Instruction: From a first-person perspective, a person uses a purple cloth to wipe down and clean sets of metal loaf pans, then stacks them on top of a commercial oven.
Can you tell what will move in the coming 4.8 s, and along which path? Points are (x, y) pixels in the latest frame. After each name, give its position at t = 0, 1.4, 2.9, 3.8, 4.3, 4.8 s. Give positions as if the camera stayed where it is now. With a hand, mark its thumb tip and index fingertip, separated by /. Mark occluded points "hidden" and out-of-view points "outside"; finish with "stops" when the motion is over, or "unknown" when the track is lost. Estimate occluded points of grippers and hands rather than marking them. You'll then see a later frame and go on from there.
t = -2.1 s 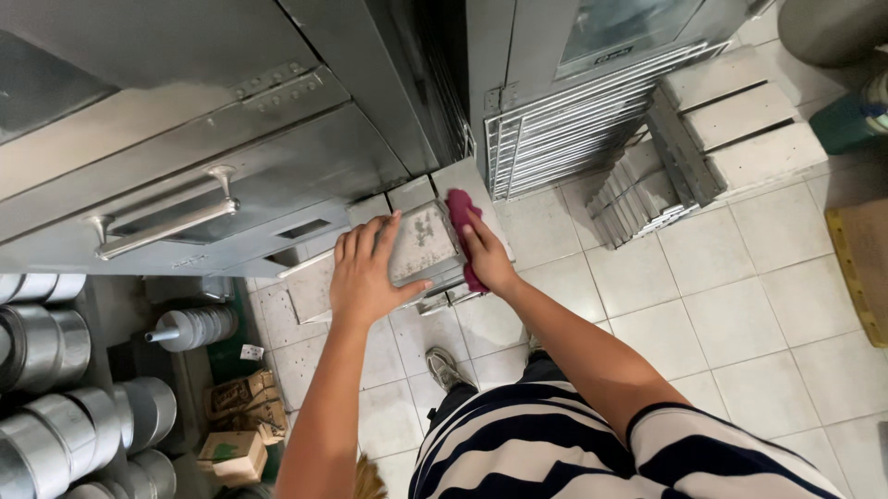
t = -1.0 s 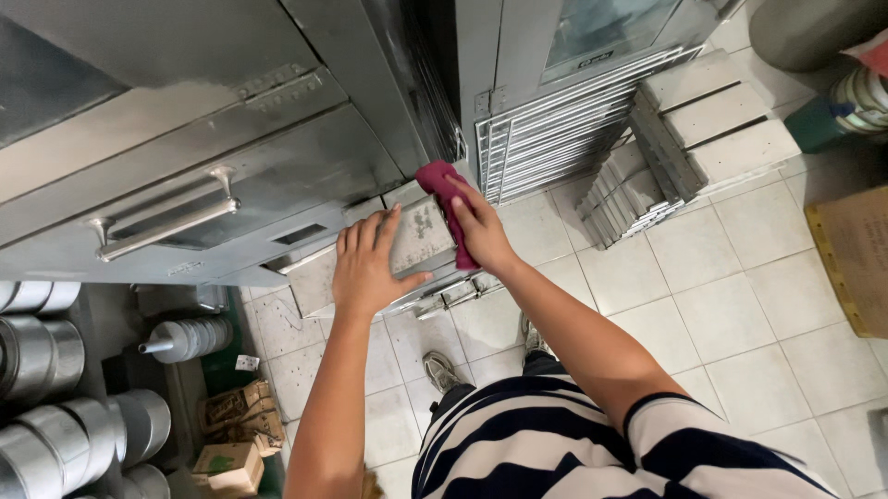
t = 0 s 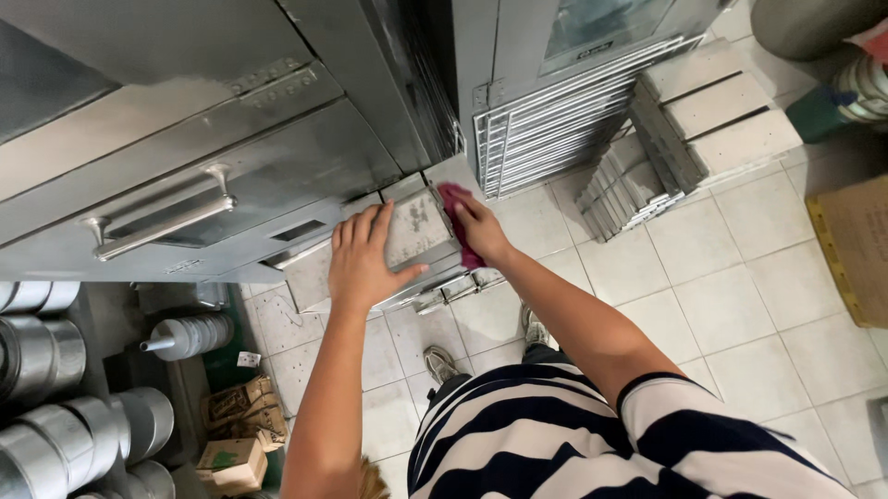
purple cloth: (458, 222) (517, 224) (451, 236) (422, 157) (423, 178) (434, 183)
set of metal loaf pans: (407, 241) (406, 236) (423, 231) (416, 240) (416, 252) (419, 250)
left hand: (424, 274)/(391, 204) (427, 256)/(392, 193) (423, 220)/(365, 196) (378, 218)/(376, 196) (373, 224)/(375, 200) (382, 225)/(374, 204)
right hand: (457, 204)/(451, 194) (547, 194)/(511, 208) (446, 244)/(449, 213) (411, 168)/(403, 147) (413, 193)/(397, 156) (417, 150)/(438, 111)

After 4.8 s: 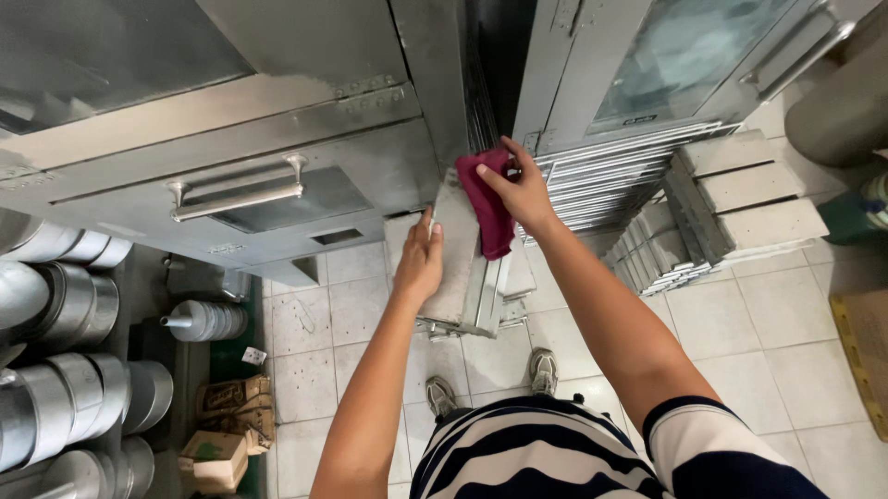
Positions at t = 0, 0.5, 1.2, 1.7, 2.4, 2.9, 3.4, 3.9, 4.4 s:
purple cloth: (486, 201) (511, 184) (547, 172) (479, 222) (474, 191) (488, 244) (495, 275) (493, 286) (488, 258)
left hand: (436, 227)/(429, 210) (439, 226)/(426, 209) (448, 221)/(445, 206) (447, 222)/(451, 206) (436, 226)/(430, 203) (430, 233)/(413, 204) (422, 235)/(409, 205) (429, 235)/(415, 205) (430, 237)/(417, 205)
right hand: (478, 168)/(501, 141) (520, 171)/(531, 159) (534, 188)/(543, 181) (477, 247)/(471, 206) (465, 215)/(476, 169) (486, 235)/(496, 218) (491, 253)/(501, 248) (484, 279)/(499, 268) (471, 264)/(490, 247)

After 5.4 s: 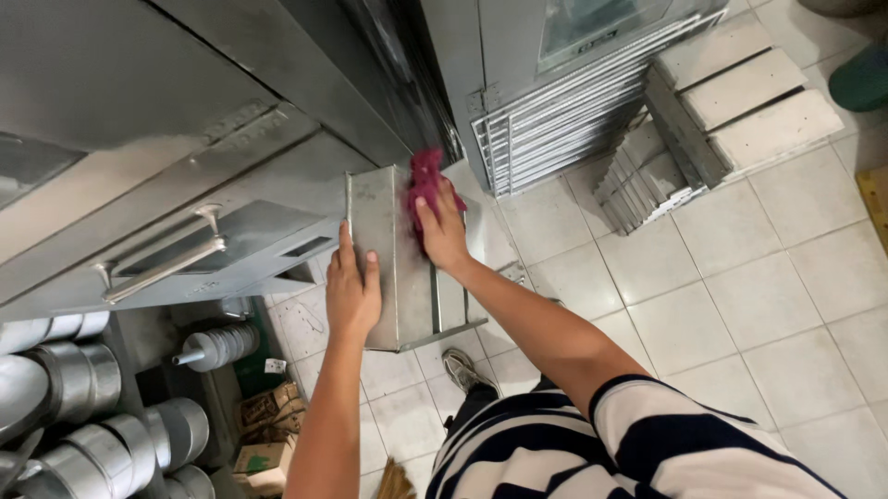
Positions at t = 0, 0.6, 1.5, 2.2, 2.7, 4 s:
purple cloth: (426, 191) (419, 187) (431, 287) (439, 221) (471, 190) (520, 183)
set of metal loaf pans: (407, 256) (399, 260) (399, 255) (403, 256) (407, 263) (442, 255)
left hand: (371, 258)/(344, 224) (369, 254)/(340, 223) (368, 254)/(335, 225) (374, 252)/(340, 222) (381, 257)/(337, 229) (469, 250)/(420, 200)
right hand: (416, 204)/(425, 179) (402, 207)/(416, 175) (422, 323)/(419, 280) (425, 239)/(432, 215) (455, 191)/(463, 175) (563, 199)/(543, 142)

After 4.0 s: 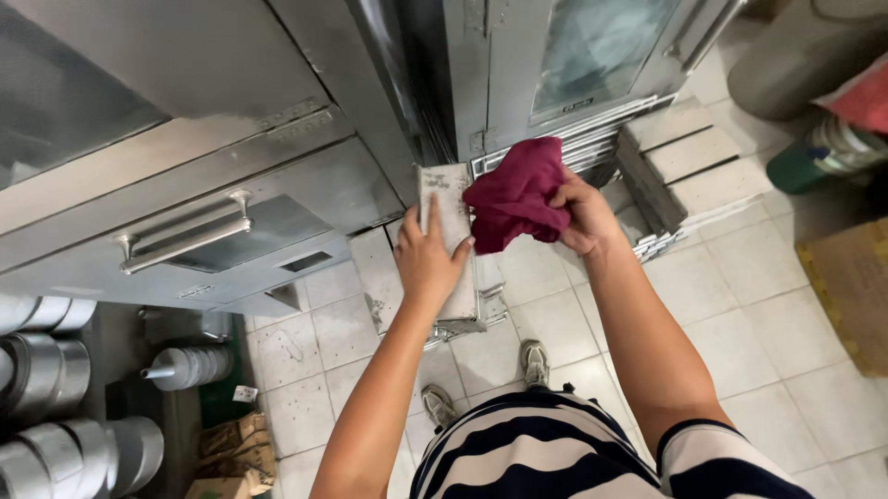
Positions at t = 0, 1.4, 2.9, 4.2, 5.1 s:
purple cloth: (516, 194) (344, 210) (410, 213) (411, 161) (432, 226)
set of metal loaf pans: (450, 243) (413, 283) stops
left hand: (471, 244)/(434, 198) (270, 162)/(260, 167) (344, 210)/(317, 177) (377, 196)/(363, 160) (384, 227)/(382, 225)
right hand: (550, 207)/(536, 163) (396, 161)/(385, 104) (477, 151)/(441, 164) (469, 161)/(467, 147) (472, 213)/(479, 222)

